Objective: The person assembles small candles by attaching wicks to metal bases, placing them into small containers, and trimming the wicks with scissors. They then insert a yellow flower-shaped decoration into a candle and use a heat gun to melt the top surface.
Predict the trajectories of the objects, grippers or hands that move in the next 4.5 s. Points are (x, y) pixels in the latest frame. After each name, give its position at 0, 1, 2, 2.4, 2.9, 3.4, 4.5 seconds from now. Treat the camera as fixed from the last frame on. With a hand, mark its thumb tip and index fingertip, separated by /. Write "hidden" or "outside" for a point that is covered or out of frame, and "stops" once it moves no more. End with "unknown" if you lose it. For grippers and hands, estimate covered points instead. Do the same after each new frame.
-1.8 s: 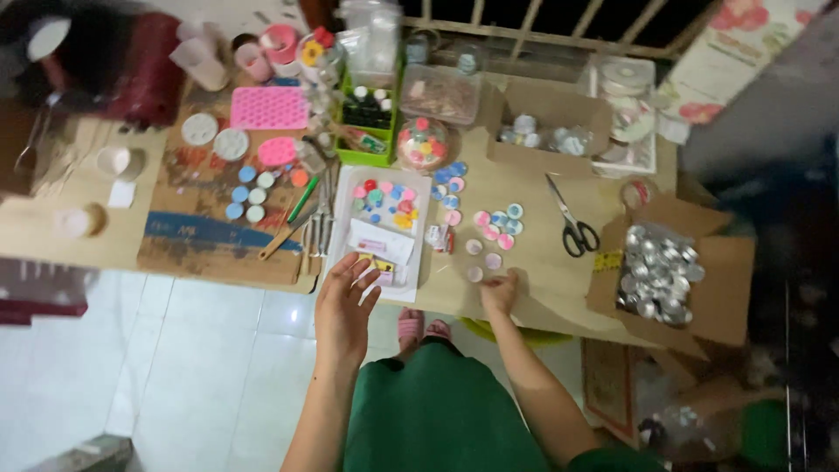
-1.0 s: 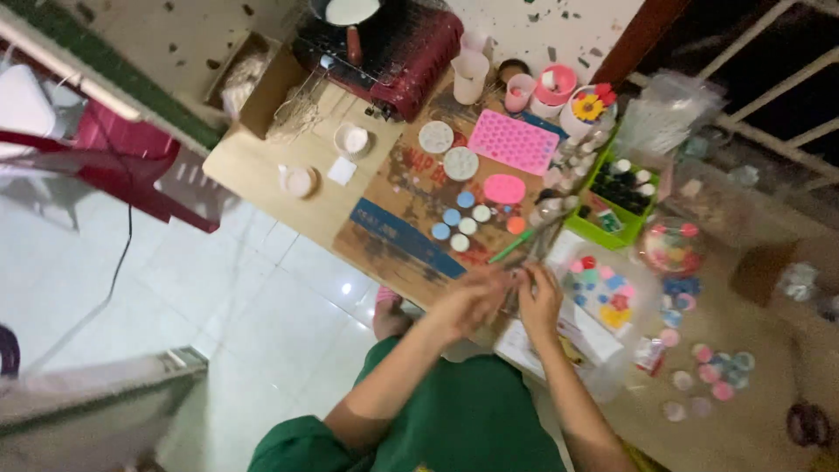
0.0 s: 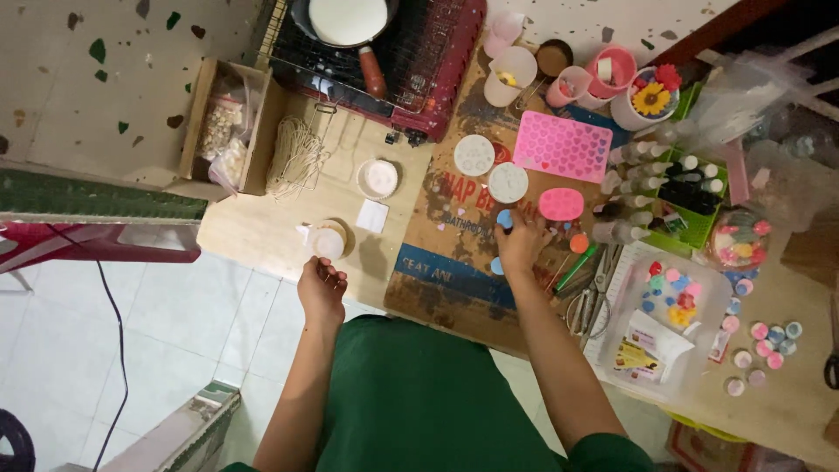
white tealight candle: (519, 278) (519, 278) (519, 278) (519, 278) (519, 278) (518, 271) (581, 307)
left hand: (312, 257)/(326, 262) (315, 251)/(327, 256) (292, 305)/(303, 305) (336, 293)/(332, 288) (321, 305)/(325, 301) (337, 287)/(339, 282) (551, 294)/(538, 297)
right hand: (499, 227)/(512, 214) (496, 253)/(514, 245) (476, 219)/(476, 203) (511, 277)/(522, 269) (500, 280)/(514, 259) (501, 266)/(512, 255) (556, 308)/(565, 310)

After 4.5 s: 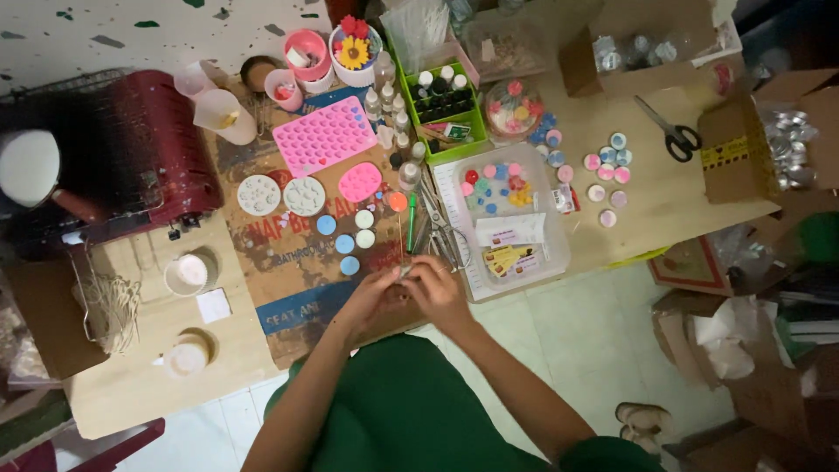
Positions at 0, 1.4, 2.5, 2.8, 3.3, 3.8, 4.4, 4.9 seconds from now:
white tealight candle: (404, 273) (422, 266) (427, 301) (417, 314) (402, 297) (391, 290) (391, 290) hidden
white tealight candle: (364, 239) (364, 239) (364, 239) (364, 239) (364, 239) (364, 239) (369, 249) (370, 258)
small yellow wax flower: (516, 198) (499, 216) (426, 307) (414, 316) (407, 283) (418, 249) (412, 254) (390, 253)
left hand: (400, 268)/(404, 273) (407, 267)/(432, 244) (416, 302)/(433, 276) (408, 315)/(419, 301) (394, 295)/(397, 290) (376, 269)/(371, 264) (382, 255)/(367, 239) (391, 261)/(368, 234)
right hand: (409, 278)/(417, 274) (498, 229)/(507, 213) (438, 311)/(434, 290) (425, 324)/(427, 308) (409, 288)/(412, 276) (425, 248)/(430, 246) (417, 257)/(422, 253) (402, 249)/(409, 243)

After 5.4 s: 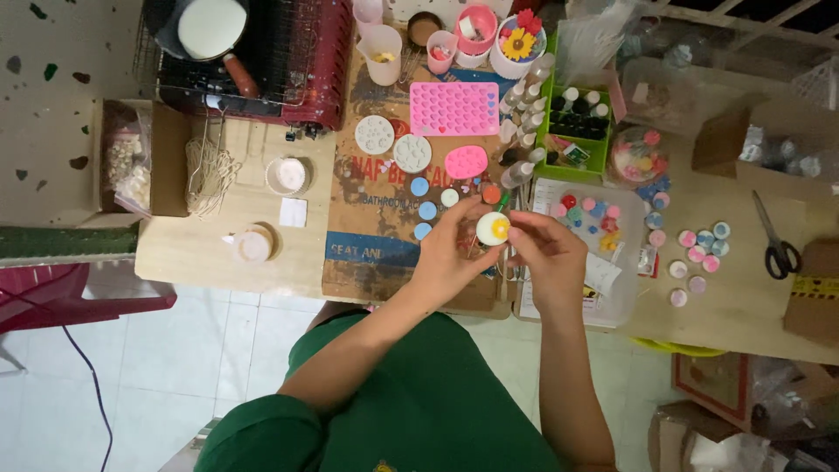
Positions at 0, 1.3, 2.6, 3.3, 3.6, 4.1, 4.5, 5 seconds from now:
white tealight candle: (493, 229) (493, 247) (515, 247) (560, 278) (563, 335) outside outside outside
small yellow wax flower: (499, 229) (502, 246) (519, 247) (558, 280) (562, 336) outside outside outside
left hand: (502, 245)/(479, 196) (501, 262)/(475, 208) (512, 266)/(498, 198) (521, 295)/(554, 221) (539, 294)/(559, 316) (536, 464)/outside outside outside
right hand: (512, 228)/(518, 215) (527, 239)/(524, 228) (528, 263)/(530, 229) (528, 284)/(572, 263) (534, 339)/(578, 320) outside outside outside

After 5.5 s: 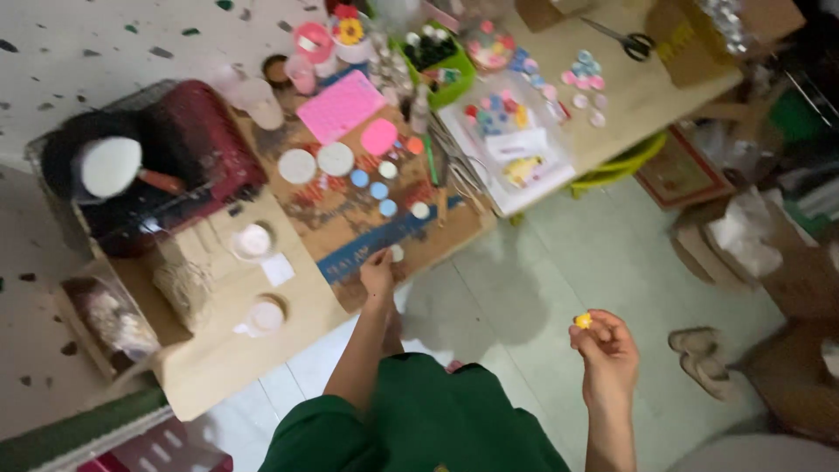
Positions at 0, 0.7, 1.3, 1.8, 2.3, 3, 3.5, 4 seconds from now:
white tealight candle: (396, 253) hidden hidden hidden (371, 194) stops
small yellow wax flower: (582, 320) (479, 235) (406, 175) (419, 136) (442, 132) stops
thin wooden stick: hidden (430, 176) (426, 176) (515, 139) (513, 129) (504, 136) stops
left hand: (389, 254)/(390, 251) (405, 220)/(401, 217) (389, 170)/(399, 169) (411, 142)/(412, 129) (442, 141)/(436, 123) stops
right hand: (579, 333)/(592, 314) (412, 225)/(416, 202) (427, 191)/(435, 195) (512, 155)/(495, 136) (493, 126)/(500, 130) (474, 132)/(483, 129) stops

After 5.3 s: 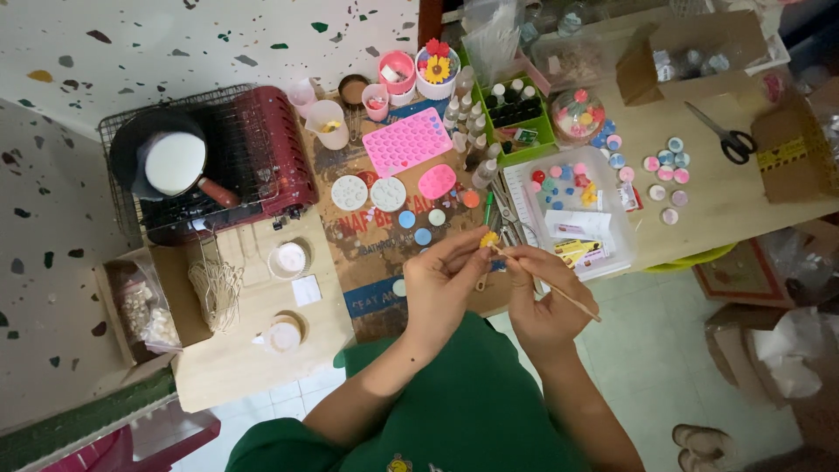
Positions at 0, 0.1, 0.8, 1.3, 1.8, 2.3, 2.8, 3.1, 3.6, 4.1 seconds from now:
small yellow wax flower: (489, 240) (488, 240) (485, 235) (482, 236) (482, 235) (480, 235) (481, 236) (479, 236) (475, 230) (471, 233)
thin wooden stick: (547, 283) (544, 282) (543, 295) (541, 293) (540, 289) (533, 288) (535, 283) (530, 287) (512, 289) (505, 217)
left hand: (489, 254)/(487, 229) (488, 254)/(487, 229) (483, 256)/(479, 227) (480, 258)/(478, 229) (483, 252)/(477, 228) (480, 251)/(475, 227) (482, 250)/(475, 228) (481, 250)/(475, 228) (472, 237)/(469, 221) (465, 240)/(460, 218)
right hand: (507, 258)/(520, 262) (505, 257)/(518, 262) (520, 281)/(528, 274) (519, 279)/(529, 273) (516, 265)/(521, 266) (509, 264)/(518, 265) (507, 260)/(511, 260) (503, 258)/(511, 267) (496, 261)/(501, 264) (496, 231)/(507, 226)

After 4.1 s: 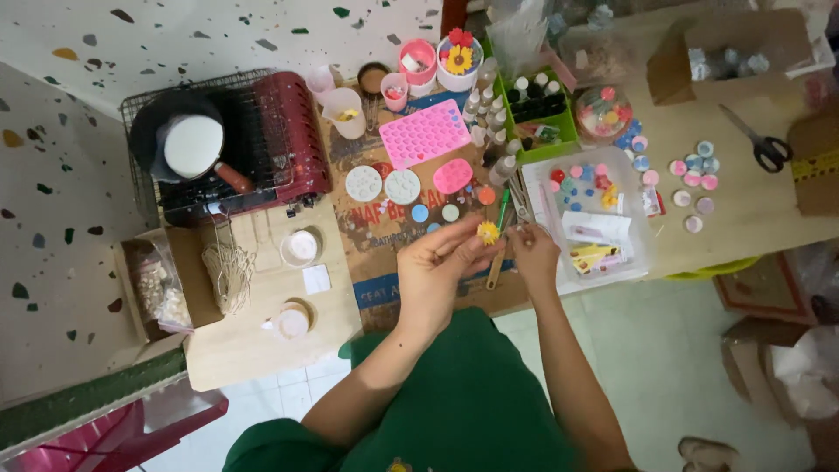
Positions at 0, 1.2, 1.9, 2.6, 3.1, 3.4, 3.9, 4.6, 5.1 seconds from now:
small yellow wax flower: (488, 232) (568, 313) (591, 302) (599, 364) (574, 316) (563, 296) (578, 354) (531, 272) (472, 252)
left hand: (481, 238)/(478, 216) (486, 228)/(492, 207) (596, 332)/(580, 286) (558, 314)/(584, 321) (555, 315)/(583, 302) (548, 303)/(568, 285) (563, 359)/(592, 333) (533, 297)/(541, 250) (463, 257)/(477, 231)
right hand: (511, 229)/(522, 225) (546, 326)/(581, 299) (557, 318)/(598, 285) (567, 379)/(605, 341) (549, 336)/(594, 295) (566, 358)/(572, 326) (594, 398)/(622, 385) (578, 290)/(596, 286) (517, 254)/(524, 250)

